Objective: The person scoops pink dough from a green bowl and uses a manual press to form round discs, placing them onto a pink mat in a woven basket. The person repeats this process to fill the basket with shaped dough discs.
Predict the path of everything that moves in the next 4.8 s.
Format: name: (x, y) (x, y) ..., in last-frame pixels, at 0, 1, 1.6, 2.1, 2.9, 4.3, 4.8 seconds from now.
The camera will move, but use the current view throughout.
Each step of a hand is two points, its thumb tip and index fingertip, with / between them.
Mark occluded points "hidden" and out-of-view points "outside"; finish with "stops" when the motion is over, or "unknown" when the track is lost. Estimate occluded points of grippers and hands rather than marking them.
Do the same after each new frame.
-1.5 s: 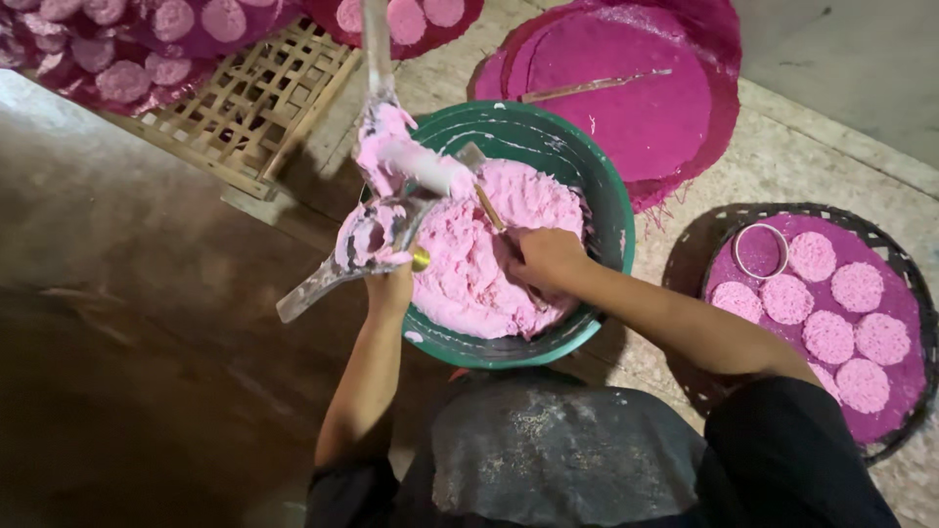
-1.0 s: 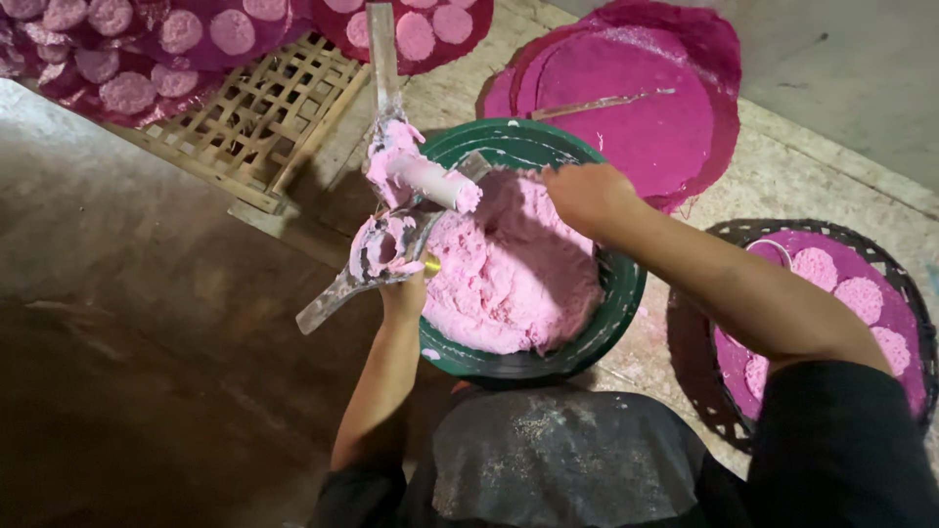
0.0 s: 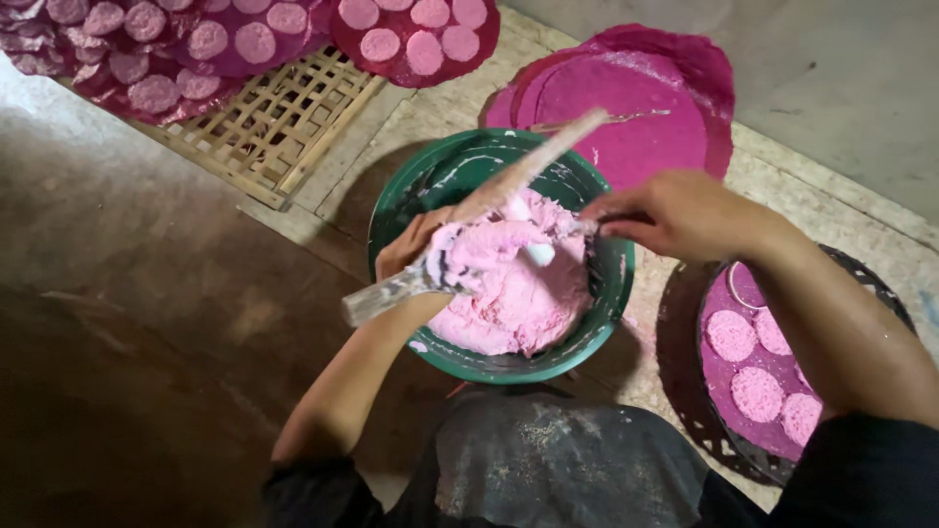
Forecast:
manual dough press: (467, 242) (428, 229) (434, 228) (432, 195) (450, 185) (850, 414) (897, 424)
thin dough spatula: (569, 229) (543, 233) (547, 250) (515, 221) (543, 248) (536, 269) (536, 269)
black woven basket: (785, 364) (785, 364) (785, 364) (785, 364) (785, 364) (860, 377) (754, 350)
left hand: (471, 254)/(458, 212) (461, 253)/(448, 219) (456, 245)/(447, 225) (456, 208)/(432, 168) (404, 172)/(414, 193) (806, 425)/(846, 406) (671, 295)/(667, 274)
right hand: (606, 235)/(583, 220) (626, 253)/(619, 246) (597, 266)/(578, 245) (560, 271)/(547, 242) (593, 256)/(565, 240) outside/(843, 486) outside/(857, 471)

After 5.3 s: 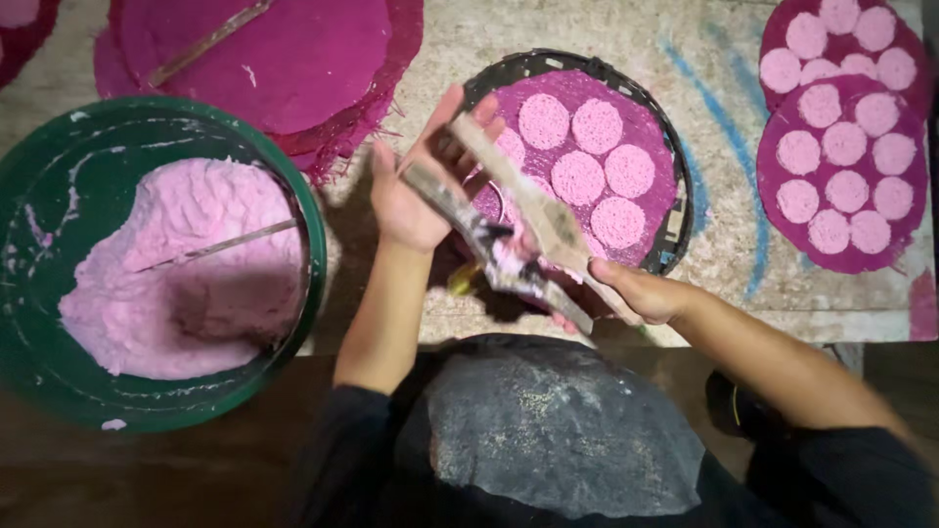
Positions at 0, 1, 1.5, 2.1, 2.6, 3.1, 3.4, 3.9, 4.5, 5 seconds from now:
manual dough press: (516, 227) (504, 180) (474, 178) (489, 172) (547, 84) (465, 36) (312, 61) (303, 64) stops
white ring mold: (481, 202) (481, 202) (481, 202) (481, 202) (481, 202) (421, 229) (389, 286) (406, 287) stops
pink mat with dough discs: (572, 176) (572, 176) (572, 176) (572, 176) (572, 176) (572, 176) (572, 176) (554, 193) (556, 193) (564, 196)
left hand: (376, 154)/(455, 106) (378, 115)/(402, 118) (346, 98)/(373, 111) (371, 92)/(395, 99) (472, 220)/(432, 150) (445, 268)/(396, 202) (413, 310)/(369, 252) (438, 193)/(440, 169) (443, 154)/(437, 151) (450, 153)/(443, 145)
right hand: (601, 257)/(560, 283) (553, 194)/(572, 214) (519, 199)/(520, 207) (538, 186)/(550, 213) (610, 172)/(564, 157) (469, 108)/(488, 76) (331, 113)/(358, 70) (667, 167)/(674, 154) (669, 159)/(677, 157) (667, 149)/(675, 145)

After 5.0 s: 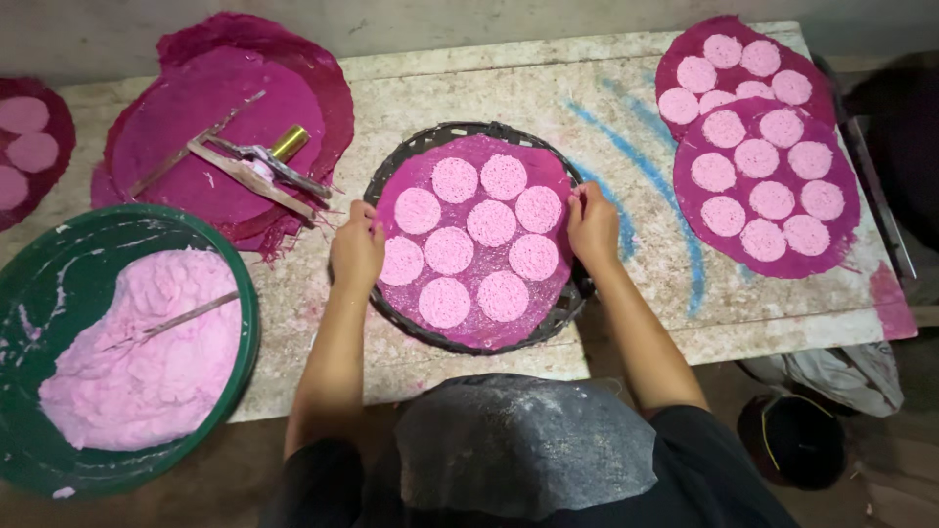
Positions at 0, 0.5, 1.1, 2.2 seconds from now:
pink mat with dough discs: (472, 242) (544, 218) (837, 269) (751, 260)
left hand: (379, 221)/(374, 215) (429, 204)/(441, 175) (745, 198)/(783, 186) (331, 325)/(305, 306)
right hand: (570, 189)/(576, 184) (626, 181)/(626, 179) outside (326, 189)/(334, 144)

